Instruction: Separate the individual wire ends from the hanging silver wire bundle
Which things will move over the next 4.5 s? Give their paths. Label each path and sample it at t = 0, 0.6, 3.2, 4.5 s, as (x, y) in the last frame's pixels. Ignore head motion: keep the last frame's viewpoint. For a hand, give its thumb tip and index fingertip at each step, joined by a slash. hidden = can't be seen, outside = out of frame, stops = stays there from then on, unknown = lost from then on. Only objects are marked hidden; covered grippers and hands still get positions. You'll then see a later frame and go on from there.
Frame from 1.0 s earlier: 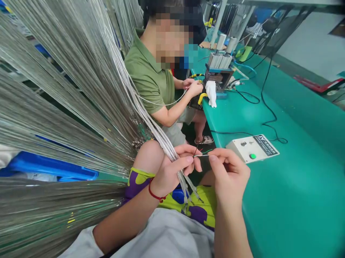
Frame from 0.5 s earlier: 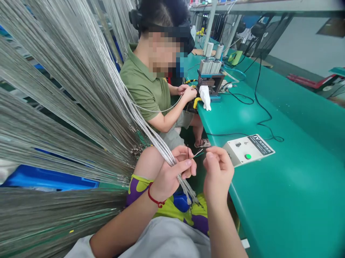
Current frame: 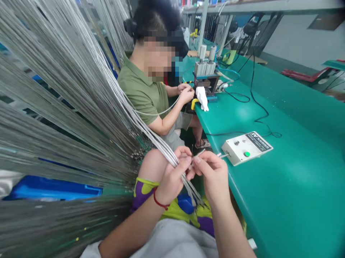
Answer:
bundle of silver cables: (159, 142) (150, 147) (149, 147) (132, 134)
silver cable with stripped end: (194, 156) (190, 158) (188, 157) (180, 145)
left hand: (192, 159)/(192, 158) (189, 161)/(190, 166) (188, 160)/(190, 164) (182, 138)/(183, 140)
right hand: (195, 158)/(196, 164) (189, 160)/(188, 162) (186, 161)/(184, 162) (179, 144)/(177, 147)

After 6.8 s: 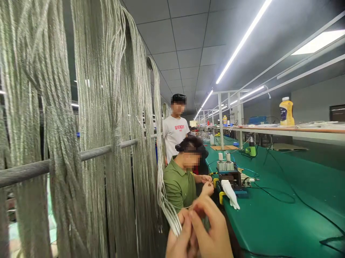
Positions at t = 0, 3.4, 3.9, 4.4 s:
bundle of silver cables: (166, 206) (172, 231) (174, 227) (175, 224)
silver cable with stripped end: (190, 210) (212, 251) outside outside
left hand: (189, 206)/(189, 218) (204, 254)/(207, 236) unknown
right hand: (188, 202)/(188, 208) (210, 250)/outside unknown

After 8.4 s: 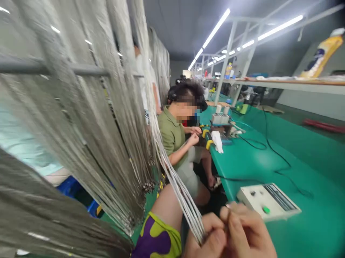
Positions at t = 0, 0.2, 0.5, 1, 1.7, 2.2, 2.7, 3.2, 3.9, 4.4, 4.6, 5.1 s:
bundle of silver cables: hidden (182, 189) (181, 183) (180, 173) (180, 173) (182, 177) (183, 182) (183, 179) (180, 183) (184, 180) stops
silver cable with stripped end: hidden (226, 217) (225, 213) (209, 197) (213, 197) (218, 200) (223, 210) (213, 196) (213, 203) (219, 212) (219, 209) (220, 212)

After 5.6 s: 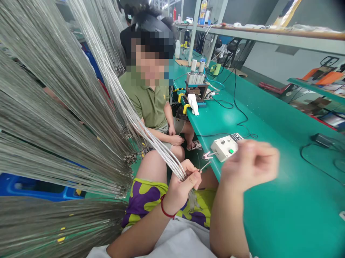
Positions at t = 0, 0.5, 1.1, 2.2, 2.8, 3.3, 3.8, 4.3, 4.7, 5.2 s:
bundle of silver cables: (162, 149) (161, 147) (162, 151) (157, 148) (159, 150) (157, 148) (160, 149) (160, 144) (153, 139) (136, 144)
silver cable with stripped end: (202, 169) (193, 160) (197, 163) (192, 155) (192, 157) (191, 157) (195, 158) (194, 154) (186, 146) (178, 129)
left hand: (199, 170)/(194, 175) (194, 161)/(193, 170) (196, 166)/(195, 174) (188, 161)/(188, 167) (198, 161)/(192, 166) (193, 160)/(194, 162) (196, 161)/(197, 164) (193, 157)/(194, 160) (187, 152)/(186, 155) (161, 154)/(167, 160)
right hand: (240, 146)/(238, 155) (194, 163)/(193, 158) (200, 163)/(201, 169) (211, 140)/(212, 149) (194, 160)/(195, 162) (196, 157)/(195, 162) (201, 151)/(201, 160) (245, 121)/(245, 127) (190, 150)/(186, 150) (182, 120)/(180, 124)

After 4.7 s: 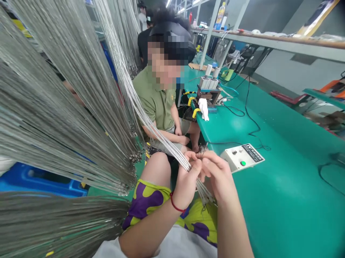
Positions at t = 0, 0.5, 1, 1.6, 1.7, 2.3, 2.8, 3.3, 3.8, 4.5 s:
bundle of silver cables: (166, 142) (147, 145) (149, 153) (147, 146) (147, 144) (138, 150) (136, 150) (145, 150) (150, 149) (148, 152)
silver cable with stripped end: (201, 154) (191, 134) (190, 131) (179, 113) stops
silver cable with stripped end: hidden hidden hidden (176, 168) (178, 166) (182, 162) (188, 154) (180, 157) (183, 159) (180, 161)
left hand: (201, 160)/(198, 162) (172, 159)/(176, 164) (174, 175)/(178, 173) (176, 162)/(176, 162) (175, 161)/(175, 160) (162, 165)/(166, 164) (171, 164)/(175, 159) (181, 162)/(184, 166) (184, 165)/(182, 164) (186, 164)/(177, 168)
right hand: (204, 158)/(199, 157) (196, 125)/(192, 128) (197, 118)/(194, 121) (179, 163)/(174, 165) (180, 170)/(174, 172) (188, 168)/(182, 164) (201, 154)/(191, 156) (182, 174)/(180, 180) (183, 162)/(181, 164) (181, 163)/(182, 166)

